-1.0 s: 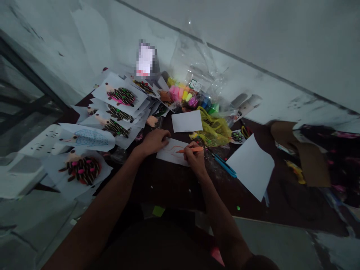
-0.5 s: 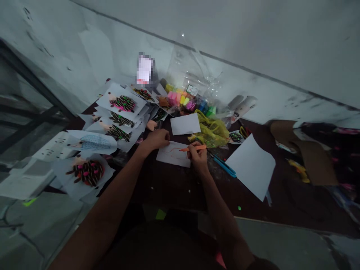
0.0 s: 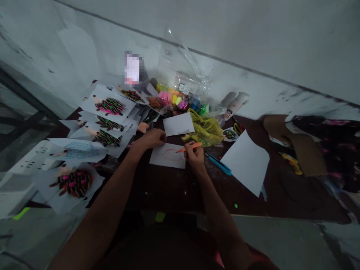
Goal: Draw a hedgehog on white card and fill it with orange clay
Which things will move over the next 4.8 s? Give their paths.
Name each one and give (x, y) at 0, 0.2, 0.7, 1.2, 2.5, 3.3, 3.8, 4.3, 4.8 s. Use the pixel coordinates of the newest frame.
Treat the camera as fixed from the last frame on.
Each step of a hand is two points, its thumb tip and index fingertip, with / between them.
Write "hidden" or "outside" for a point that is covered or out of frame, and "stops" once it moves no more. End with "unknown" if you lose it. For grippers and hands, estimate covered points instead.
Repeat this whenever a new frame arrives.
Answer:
orange marker pen: (190, 148) (192, 147) (185, 147) (177, 145) (181, 144) (185, 145) (188, 146) (190, 147) (191, 148)
right hand: (184, 143)/(186, 149) (187, 141)/(186, 146) (179, 145)/(179, 148) (172, 143)/(171, 148) (176, 143)/(175, 147) (180, 144)/(180, 149) (182, 145)/(182, 151) (184, 146)/(185, 154) (185, 147)/(185, 153)

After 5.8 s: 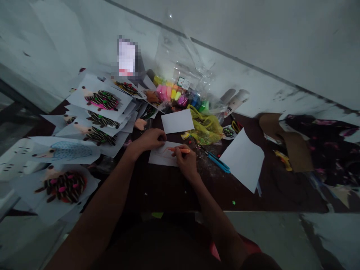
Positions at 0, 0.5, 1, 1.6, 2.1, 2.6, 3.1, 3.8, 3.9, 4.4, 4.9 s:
orange marker pen: (180, 150) (178, 150) (179, 150) (181, 150) (180, 150) (184, 149) (182, 149) (183, 149) (184, 149) (187, 150) (187, 150)
right hand: (176, 147)/(173, 153) (173, 147)/(171, 150) (174, 148)/(171, 151) (176, 147)/(174, 152) (175, 148)/(172, 153) (179, 146)/(177, 153) (178, 147)/(176, 152) (180, 146)/(178, 152) (180, 146)/(179, 152) (183, 146)/(182, 152) (183, 147)/(182, 153)

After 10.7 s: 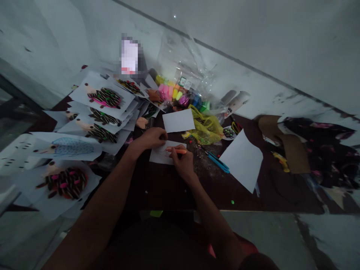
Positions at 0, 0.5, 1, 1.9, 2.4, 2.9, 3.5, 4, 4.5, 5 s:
orange marker pen: (177, 151) (177, 151) (178, 152) (175, 152) (174, 154) (172, 154) (178, 154) (177, 154) (176, 154) (184, 152)
right hand: (172, 148)/(168, 151) (172, 148)/(168, 151) (173, 148)/(171, 152) (170, 150)/(167, 153) (169, 151)/(166, 154) (167, 152)/(165, 154) (173, 150)/(171, 156) (172, 151)/(171, 156) (171, 151)/(169, 156) (179, 149)/(177, 155)

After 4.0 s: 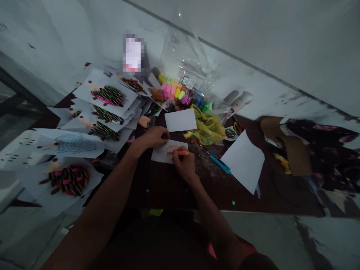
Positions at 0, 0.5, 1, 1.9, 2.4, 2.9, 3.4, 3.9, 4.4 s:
orange marker pen: (179, 153) (178, 153) (186, 151) (183, 151) (184, 151) (187, 151) (186, 151) (191, 151) (189, 152)
right hand: (174, 150)/(173, 156) (173, 150)/(171, 155) (181, 148)/(179, 154) (178, 148)/(175, 152) (180, 148)/(177, 153) (183, 148)/(180, 154) (183, 148)/(180, 154) (187, 148)/(185, 154) (186, 148)/(184, 155)

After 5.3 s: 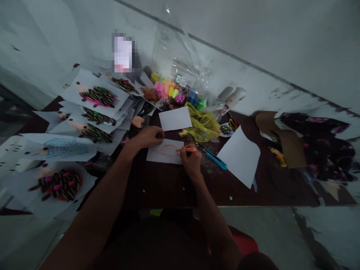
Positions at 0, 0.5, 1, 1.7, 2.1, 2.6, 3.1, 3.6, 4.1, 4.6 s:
orange marker pen: (187, 149) (187, 150) (186, 150) (178, 151) (180, 151) (181, 151) (189, 142) (181, 143) (178, 143) (182, 143)
white card with orange hedgehog sketch: (165, 151) (165, 151) (165, 151) (165, 151) (165, 151) (165, 151) (165, 150) (163, 144) stops
left hand: (159, 140)/(163, 139) (159, 140)/(163, 139) (159, 140)/(163, 139) (159, 139)/(163, 139) (159, 140)/(163, 139) (159, 140)/(163, 137) (160, 137)/(162, 138) (157, 133)/(161, 132) stops
right hand: (182, 147)/(182, 153) (184, 146)/(183, 153) (181, 147)/(179, 154) (173, 149)/(170, 153) (175, 148)/(172, 152) (177, 148)/(175, 154) (181, 138)/(181, 144) (177, 140)/(175, 147) (173, 141)/(172, 146) (177, 141)/(175, 146)

